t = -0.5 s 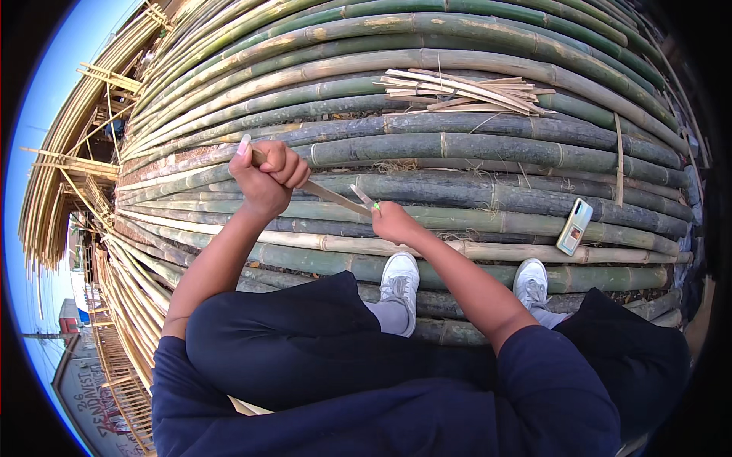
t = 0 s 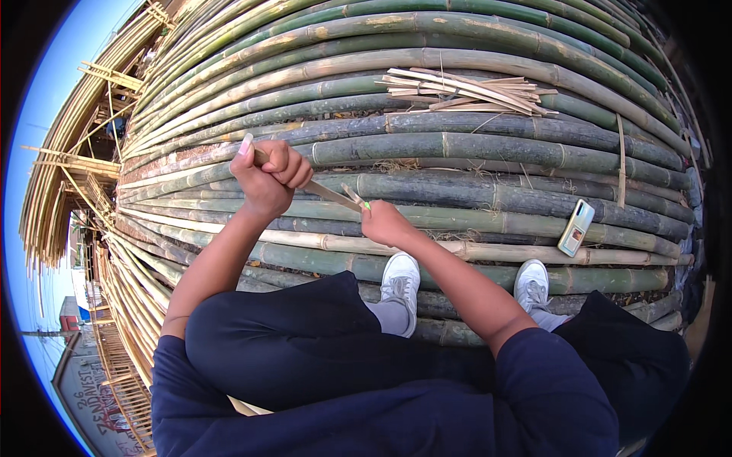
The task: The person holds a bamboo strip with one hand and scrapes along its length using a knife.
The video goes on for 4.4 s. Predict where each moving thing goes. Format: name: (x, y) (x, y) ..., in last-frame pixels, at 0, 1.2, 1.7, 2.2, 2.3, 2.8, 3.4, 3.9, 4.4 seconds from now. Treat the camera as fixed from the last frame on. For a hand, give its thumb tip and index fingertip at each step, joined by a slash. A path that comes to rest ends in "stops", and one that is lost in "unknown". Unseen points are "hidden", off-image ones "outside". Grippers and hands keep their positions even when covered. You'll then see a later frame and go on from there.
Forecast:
flat bamboo strip: (316, 189) (470, 144) (433, 151) (426, 135) (422, 136) (392, 133) (408, 137) (400, 145) (404, 141)
small knife: (359, 201) (495, 120) (438, 169) (447, 127) (444, 126) (407, 148) (436, 175) (429, 206) (458, 134)
left hand: (244, 139)/(266, 173) (425, 95)/(422, 127) (386, 118)/(395, 141) (353, 68)/(375, 109) (343, 70)/(368, 112) (305, 64)/(336, 105) (320, 63)/(352, 110) (322, 67)/(347, 112) (307, 75)/(337, 120)
right hand: (369, 212)/(375, 223) (502, 126)/(500, 152) (438, 175)/(439, 185) (458, 134)/(456, 157) (456, 132)/(455, 154) (417, 165)/(418, 181) (432, 184)/(433, 195) (426, 211)/(429, 216) (464, 142)/(461, 161)

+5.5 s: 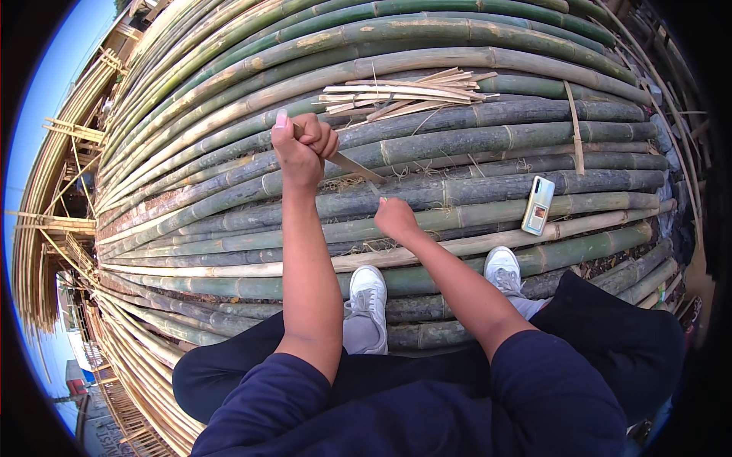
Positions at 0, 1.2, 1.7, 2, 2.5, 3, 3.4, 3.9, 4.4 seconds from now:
flat bamboo strip: (341, 160) (293, 145) (283, 146) (277, 151) (311, 154) (290, 161) (293, 164) (326, 160) (230, 138)
small knife: (380, 194) (364, 116) (360, 157) (330, 150) (371, 142) (331, 167) (350, 178) (363, 163) (379, 145)
left hand: (276, 112)/(300, 145) (178, 124)/(231, 152) (166, 135)/(219, 150) (169, 137)/(222, 154) (213, 111)/(248, 145) (199, 114)/(239, 145) (215, 122)/(246, 151) (247, 118)/(277, 149) (103, 93)/(152, 121)
right hand: (379, 202)/(385, 213) (380, 123)/(387, 152) (358, 163)/(367, 176) (338, 161)/(348, 175) (376, 146)/(382, 163) (342, 176)/(350, 191) (358, 188)/(366, 201) (382, 228)/(386, 232) (392, 146)/(409, 157)

